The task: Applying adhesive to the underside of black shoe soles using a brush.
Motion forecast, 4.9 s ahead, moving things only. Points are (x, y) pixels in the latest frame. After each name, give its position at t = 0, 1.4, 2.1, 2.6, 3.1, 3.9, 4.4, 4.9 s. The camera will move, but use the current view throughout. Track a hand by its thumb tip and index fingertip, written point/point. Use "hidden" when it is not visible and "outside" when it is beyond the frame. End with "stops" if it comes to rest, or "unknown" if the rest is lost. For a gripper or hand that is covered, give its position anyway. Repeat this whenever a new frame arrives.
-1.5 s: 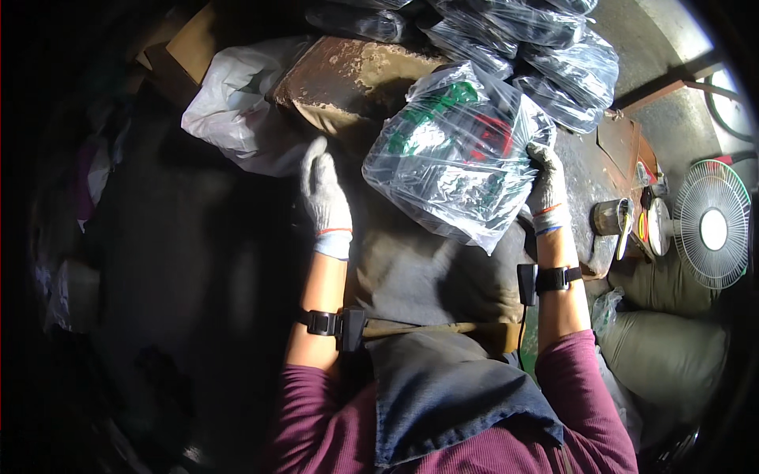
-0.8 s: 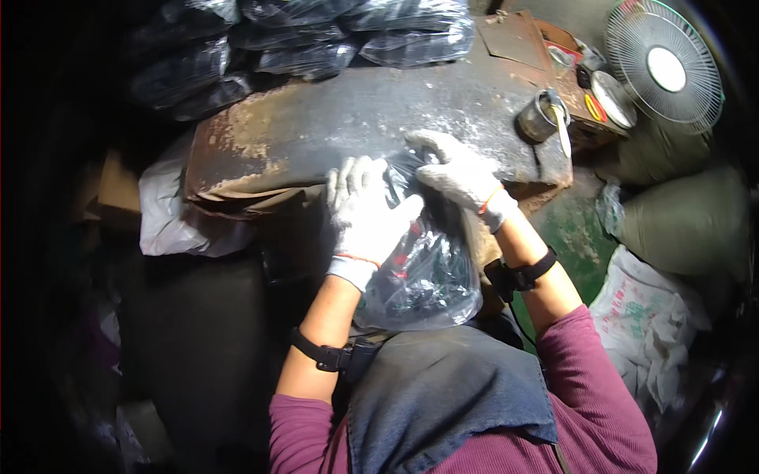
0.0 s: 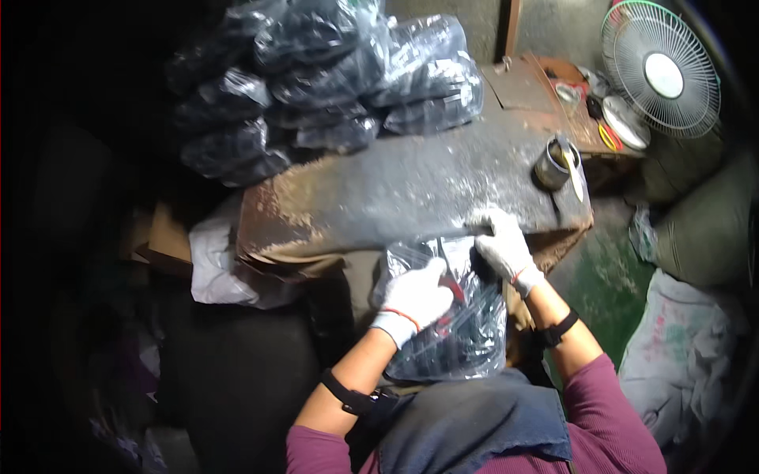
clear printed plastic bag: (448, 314) (448, 313) (403, 219) (381, 251) (385, 252) (644, 250) (628, 239) (628, 239)
stack of black shoe soles: (448, 318) (437, 290) (414, 268) (432, 311) (422, 267) stops
left hand: (437, 288)/(435, 270) (405, 239)/(395, 233) (325, 218)/(325, 198) (320, 261)/(324, 247) (279, 229)/(285, 219) (295, 261)/(294, 238) (329, 288)/(319, 275) (366, 281)/(353, 265)
right hand: (479, 238)/(471, 224) (449, 211)/(452, 209) (477, 212)/(469, 203) (473, 207)/(461, 205) (402, 181)/(387, 186) (709, 234)/(696, 220) (639, 232)/(638, 226) (446, 142)/(426, 135)

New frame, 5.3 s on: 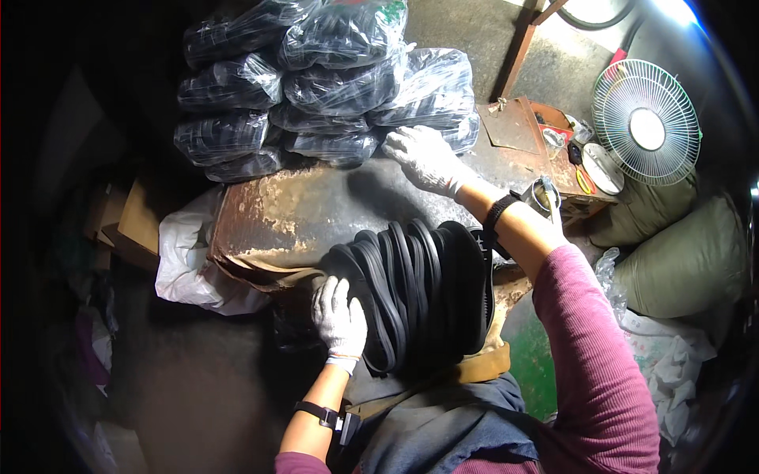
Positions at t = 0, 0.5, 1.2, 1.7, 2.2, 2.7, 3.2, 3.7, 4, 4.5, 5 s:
right hand: (408, 161)/(392, 152) (424, 129)/(411, 109) (440, 136)/(428, 100) (408, 58)/(405, 20) (387, 53)/(352, 26) (379, 107)/(355, 92) (373, 139)/(356, 128) (370, 171)/(357, 160) (280, 102)/(251, 81) (259, 58)/(232, 31) (250, 120)/(220, 108)

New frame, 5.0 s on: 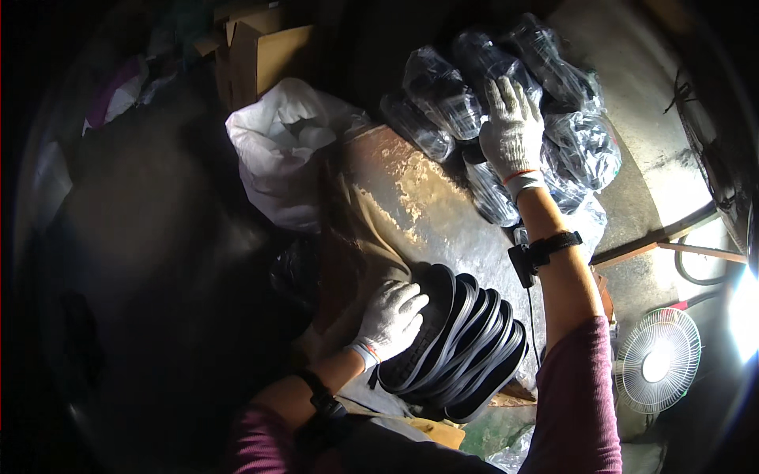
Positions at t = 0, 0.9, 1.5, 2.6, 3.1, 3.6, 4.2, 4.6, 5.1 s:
black shoe sole: hidden hidden hidden (402, 320) (402, 320) (392, 325) (439, 398) (433, 394) (474, 335)
left hand: (419, 315)/(425, 300) (424, 318)/(434, 304) (417, 309)/(424, 293) (384, 299)/(385, 275) (394, 273)/(388, 256) (378, 321)/(376, 273) (416, 429)/(421, 396) (407, 416)/(412, 423) (434, 368)/(442, 354)
right hand: (495, 120)/(491, 86) (440, 158)/(460, 141) (507, 236)/(505, 217) (565, 374)/(579, 359) (581, 364)/(588, 355) (577, 354)/(577, 352) (565, 347)/(566, 346) (577, 357)/(579, 352) (573, 356)/(576, 354)

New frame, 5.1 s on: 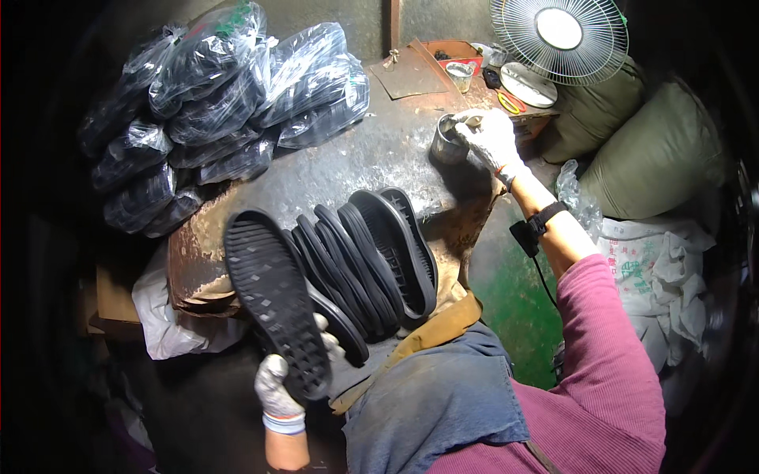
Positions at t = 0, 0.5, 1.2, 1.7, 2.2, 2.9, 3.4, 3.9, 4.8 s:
black shoe sole: (277, 302) (223, 229) (245, 254) (247, 268) (311, 252) (336, 258) (313, 237) (338, 250) (340, 273)
wooden-handled glue brush: (472, 122) (473, 125) (474, 126) (466, 125) (412, 122) (359, 219) (378, 292) (380, 157) (369, 175)
left hand: (276, 363)/(311, 319) (216, 280)/(247, 239) (242, 299)/(269, 265) (243, 308)/(269, 274) (275, 271)/(326, 248) (307, 270)/(353, 249) (284, 263)/(302, 243) (307, 268)/(323, 242) (289, 278)/(356, 273)
right hand: (458, 128)/(458, 122) (460, 140)/(455, 138) (459, 148)/(452, 141) (457, 144)/(450, 135) (435, 120)/(418, 116) (348, 231)/(340, 213) (369, 310)/(357, 298) (370, 183)/(360, 174) (352, 185)/(350, 177)

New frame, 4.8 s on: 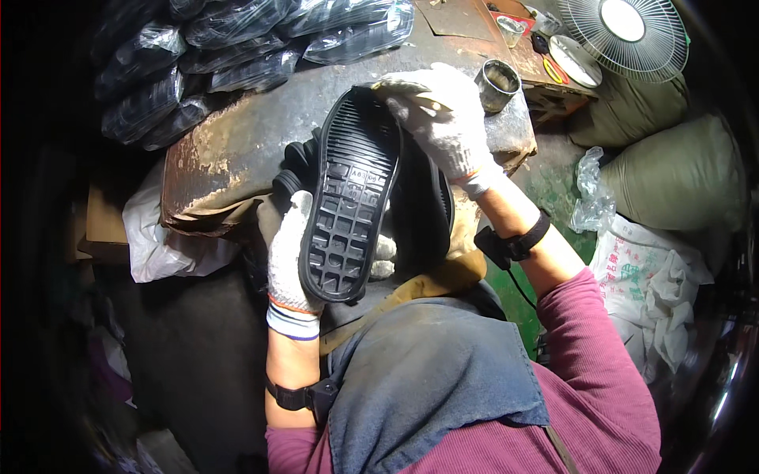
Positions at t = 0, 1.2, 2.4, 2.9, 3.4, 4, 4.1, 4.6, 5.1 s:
black shoe sole: (353, 196) (270, 157) (246, 339) hidden hidden hidden hidden hidden hidden
black shoe sole: (331, 251) (331, 251) (331, 251) (331, 251) (314, 254) (263, 170) (245, 159) (305, 156) (348, 191)
wooden-handled glue brush: (409, 92) (327, 261) hidden (372, 102) (511, 74) (514, 81) (510, 83) (512, 61) (398, 93)
left hand: (294, 193)/(372, 199) (229, 198)/(272, 161) (240, 367)/(252, 342) (201, 304)/(196, 285) (295, 230)/(292, 204) (237, 210)/(226, 201) (237, 203)/(227, 194) (260, 175)/(327, 141) (298, 190)/(360, 181)
right hand: (387, 100)/(387, 90) (355, 266)/(330, 260) (352, 119)/(345, 105) (442, 146)/(451, 132) (499, 73)/(502, 64) (513, 81)/(510, 75) (522, 84)/(518, 79) (505, 80)/(500, 66) (404, 100)/(395, 87)

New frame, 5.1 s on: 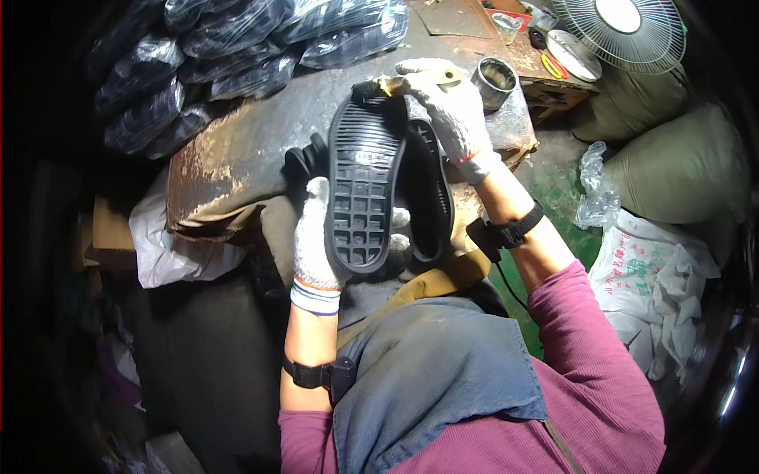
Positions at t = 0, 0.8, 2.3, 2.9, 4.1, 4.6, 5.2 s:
black shoe sole: (364, 178) (353, 153) (346, 182) (300, 166) hidden hidden hidden
black shoe sole: hidden hidden hidden hidden (325, 214) (325, 214) (280, 229)
wooden-handled glue brush: (409, 83) (403, 182) (387, 92) (345, 257) (422, 95) (461, 68) (506, 74)
left hand: (309, 182)/(374, 172) (286, 192)/(306, 169) (293, 192)/(360, 171) (255, 192)/(305, 159) (206, 437)/(196, 405) (312, 234)/(297, 230) (267, 255)/(261, 249)
right hand: (415, 90)/(406, 77) (410, 189)/(398, 173) (378, 111)/(370, 100) (371, 263)/(345, 252) (441, 95)/(429, 85) (482, 72)/(473, 63) (500, 83)/(504, 77)

